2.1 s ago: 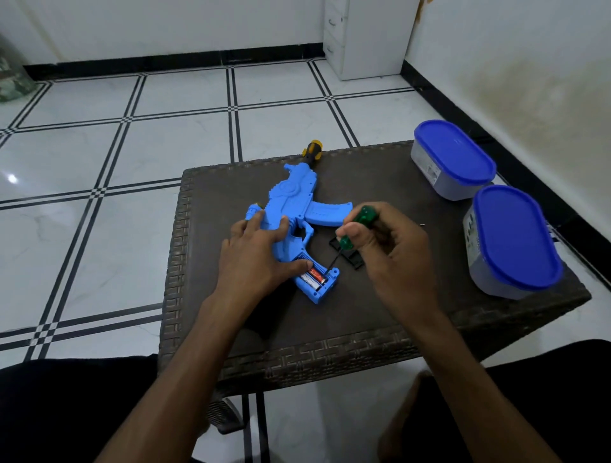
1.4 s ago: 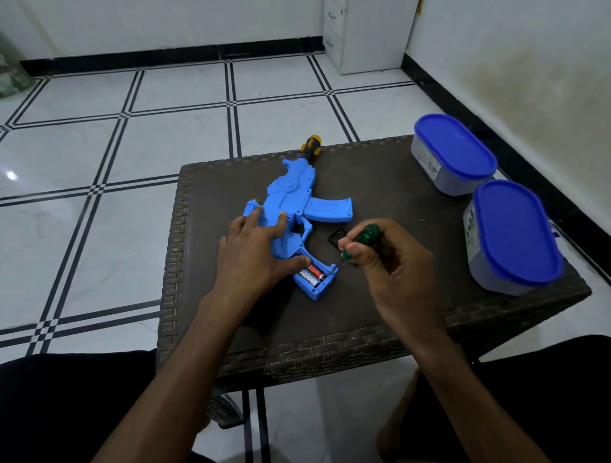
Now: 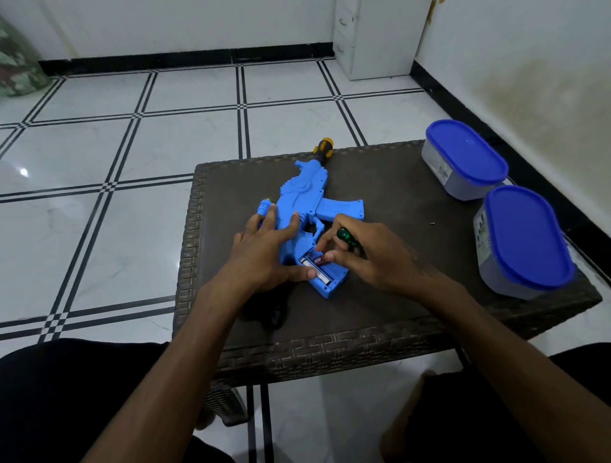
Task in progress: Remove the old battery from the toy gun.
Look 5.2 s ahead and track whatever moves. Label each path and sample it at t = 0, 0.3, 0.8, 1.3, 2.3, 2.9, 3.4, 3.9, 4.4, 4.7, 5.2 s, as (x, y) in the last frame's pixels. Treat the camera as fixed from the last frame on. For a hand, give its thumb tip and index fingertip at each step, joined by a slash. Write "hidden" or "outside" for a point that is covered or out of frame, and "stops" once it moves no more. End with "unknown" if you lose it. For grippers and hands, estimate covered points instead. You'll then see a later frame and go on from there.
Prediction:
green-handled screwdriver: (347, 238) (348, 243) (405, 221) (399, 202) (352, 247) (359, 251) (388, 263) (347, 240) (335, 246) (331, 252) (456, 226)
red battery: (320, 258) (334, 257) (393, 227) hidden hidden hidden (396, 229) stops
white battery: (317, 271) (317, 271) (317, 271) (317, 271) (317, 271) (317, 271) (317, 271) (320, 272) (316, 270) (319, 266) (422, 234)
right hand: (326, 255)/(342, 249) (325, 263)/(342, 255) (395, 232)/(402, 224) (385, 204)/(380, 204) (347, 234)/(351, 232) (359, 236)/(361, 238) (400, 252)/(401, 250) (334, 273)/(347, 254) (325, 272)/(334, 257) (315, 267)/(330, 261) (427, 232)/(442, 226)

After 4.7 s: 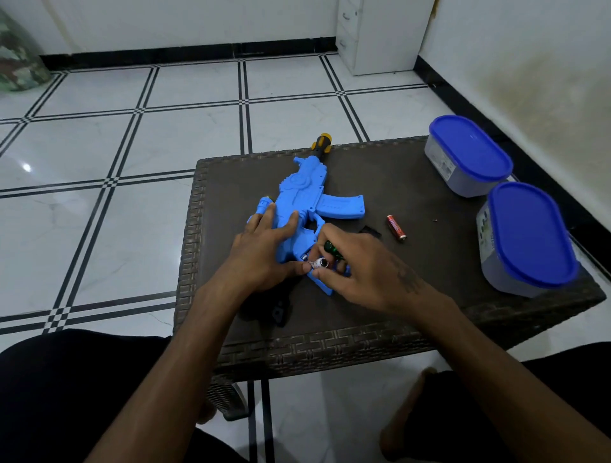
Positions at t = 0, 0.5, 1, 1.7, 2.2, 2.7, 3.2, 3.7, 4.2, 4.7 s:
blue toy gun: (299, 201) (299, 201) (299, 201) (296, 204) (292, 173) (285, 174) (282, 178) (283, 179) (283, 188) (290, 203)
green-handled screwdriver: (332, 249) (461, 224) (434, 221) (371, 229) (376, 238) (376, 244) (372, 253) (371, 251) (394, 235) (392, 244)
white battery: (320, 263) (424, 231) (412, 232) hidden hidden (415, 235) stops
left hand: (309, 265)/(297, 207) (309, 265)/(297, 207) (309, 265)/(298, 207) (300, 265)/(262, 205) (278, 232)/(254, 175) (280, 230)/(250, 173) (281, 235)/(248, 179) (282, 234)/(249, 180) (286, 240)/(251, 190) (293, 256)/(256, 209)
right hand: (316, 264)/(331, 258) (429, 229)/(444, 223) (414, 237)/(424, 226) (356, 219)/(364, 215) (361, 230)/(373, 228) (359, 241)/(371, 240) (360, 250)/(372, 249) (355, 250)/(369, 246) (380, 231)/(393, 232) (379, 241)/(375, 238)

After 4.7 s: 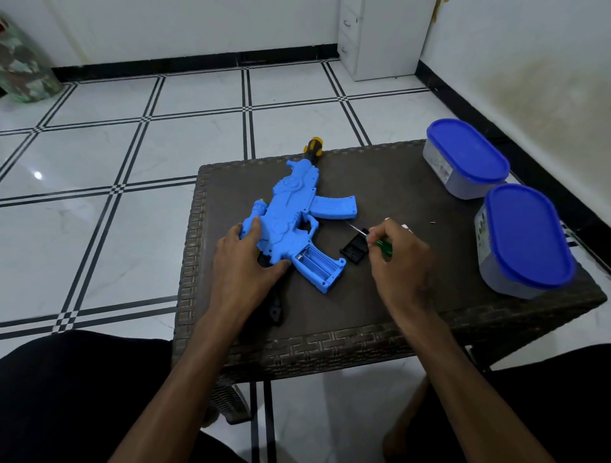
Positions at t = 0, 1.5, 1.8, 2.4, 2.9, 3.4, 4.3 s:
green-handled screwdriver: (380, 244) (344, 233) (344, 233) (368, 245) (372, 225) (341, 233) (355, 210)
left hand: (291, 258)/(256, 213) (295, 265)/(260, 218) (295, 264)/(261, 219) (295, 262)/(258, 214) (292, 262)/(255, 216) (290, 261)/(258, 219) (306, 265)/(300, 252)
right hand: (376, 243)/(371, 240) (317, 262)/(312, 268) (316, 273)/(301, 261) (370, 255)/(374, 237) (379, 220)/(381, 211) (354, 214)/(349, 216) (369, 183)/(361, 190)

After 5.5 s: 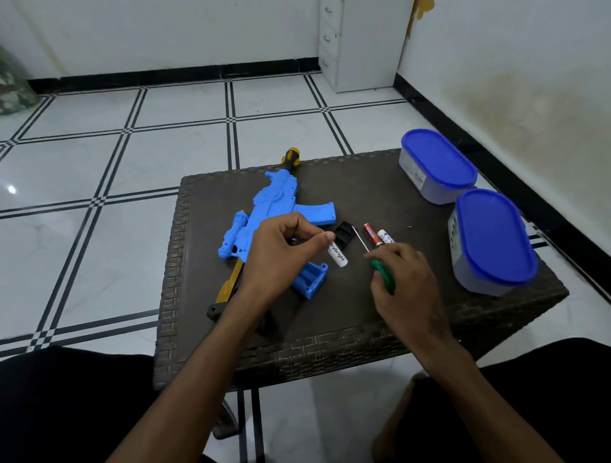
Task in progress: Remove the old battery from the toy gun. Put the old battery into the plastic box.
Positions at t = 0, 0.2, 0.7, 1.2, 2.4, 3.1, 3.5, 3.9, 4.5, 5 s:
green-handled screwdriver: (377, 264) (372, 265) (360, 266) stops
white battery: (337, 254) (359, 242) (390, 258) stops
clear plastic box: (432, 181) (432, 181) (432, 181) (429, 175) (392, 188) (400, 180) (403, 180) (402, 179) (403, 178) (399, 182)
blue oval lid: (438, 158) (438, 158) (438, 158) (429, 144) (399, 163) (401, 157) (412, 134) (369, 148) (395, 194) (394, 194)
left hand: (332, 236)/(323, 244) (358, 222)/(348, 231) (363, 225)/(361, 225) (363, 196)/(363, 199) (407, 183)/(377, 160) (413, 178)/(376, 154) (417, 143)/(395, 160) (351, 135)/(358, 143) (374, 147)/(383, 177) (368, 170)/(366, 186)
right hand: (373, 275)/(365, 254) (360, 252)/(362, 233) (392, 260)/(395, 252) (414, 158)/(436, 137) (414, 153)/(425, 159) (408, 145)/(429, 147) (445, 106)/(426, 135) (430, 162)/(432, 156) (428, 160)/(422, 160) (420, 162)/(421, 158)

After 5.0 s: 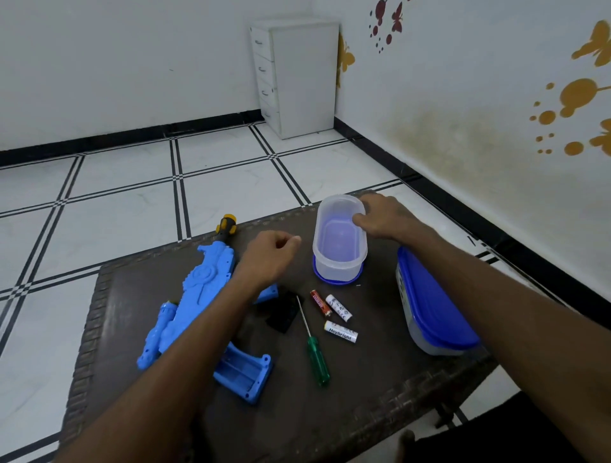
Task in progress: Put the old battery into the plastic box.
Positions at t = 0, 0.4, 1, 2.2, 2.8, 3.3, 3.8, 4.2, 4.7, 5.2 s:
red battery: (321, 303) (321, 303) (321, 303) (321, 303) (321, 303) (321, 303) (311, 310) (312, 320) (337, 269) (289, 269)
white battery: (338, 307) (338, 307) (338, 307) (316, 339) (335, 244) (342, 248) stops
white battery: (341, 331) (341, 331) (333, 329) (328, 345) (344, 245) hidden hidden hidden hidden hidden
left hand: (301, 236)/(303, 252) (291, 279)/(296, 273) (268, 311)/(274, 307) (264, 308)/(269, 310) (224, 320)/(230, 290) (227, 319)/(236, 288) (226, 320)/(236, 290) (229, 321)/(235, 291) (287, 260)/(283, 282) (316, 246)/(317, 261)
right hand: (356, 216)/(357, 211) (343, 270)/(342, 263) (326, 331)/(335, 312) (314, 343)/(320, 329) (334, 244)/(343, 238) (340, 235)/(339, 224) (318, 314)/(325, 308) (321, 305)/(329, 300) (337, 241)/(358, 237) (373, 216)/(369, 219)

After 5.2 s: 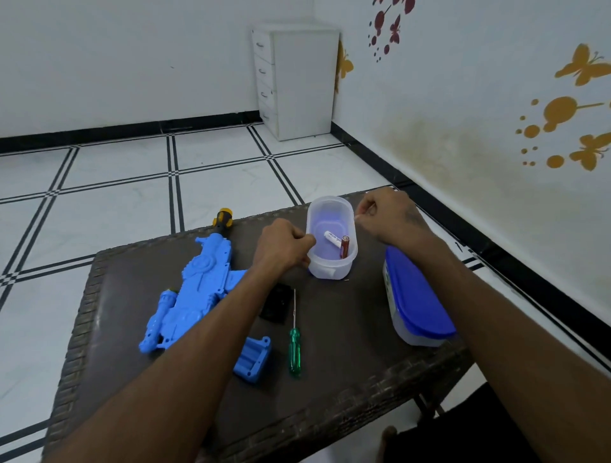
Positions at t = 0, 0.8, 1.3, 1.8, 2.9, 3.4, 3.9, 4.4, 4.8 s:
clear plastic box: (331, 238) (286, 231) (311, 235) (314, 247) (316, 245) (316, 244) (315, 245) (315, 244) (327, 239)
blue oval lid: (328, 243) (325, 246) (336, 214) (316, 217) (315, 227) (315, 228) (314, 227) (314, 227) (325, 219)
left hand: (307, 240)/(308, 254) (265, 234)/(270, 246) (292, 239)/(296, 253) (293, 227)/(299, 229) (300, 242)/(297, 243) (300, 241)/(295, 243) (302, 242)/(297, 247) (303, 247)/(294, 249) (312, 241)/(310, 242)
right hand: (363, 213)/(359, 216) (320, 256)/(338, 242) (330, 213)/(339, 210) (321, 214)/(321, 214) (311, 180)/(321, 197) (301, 192)/(313, 193) (320, 217)/(329, 217) (332, 250)/(335, 238) (339, 242)/(345, 238)

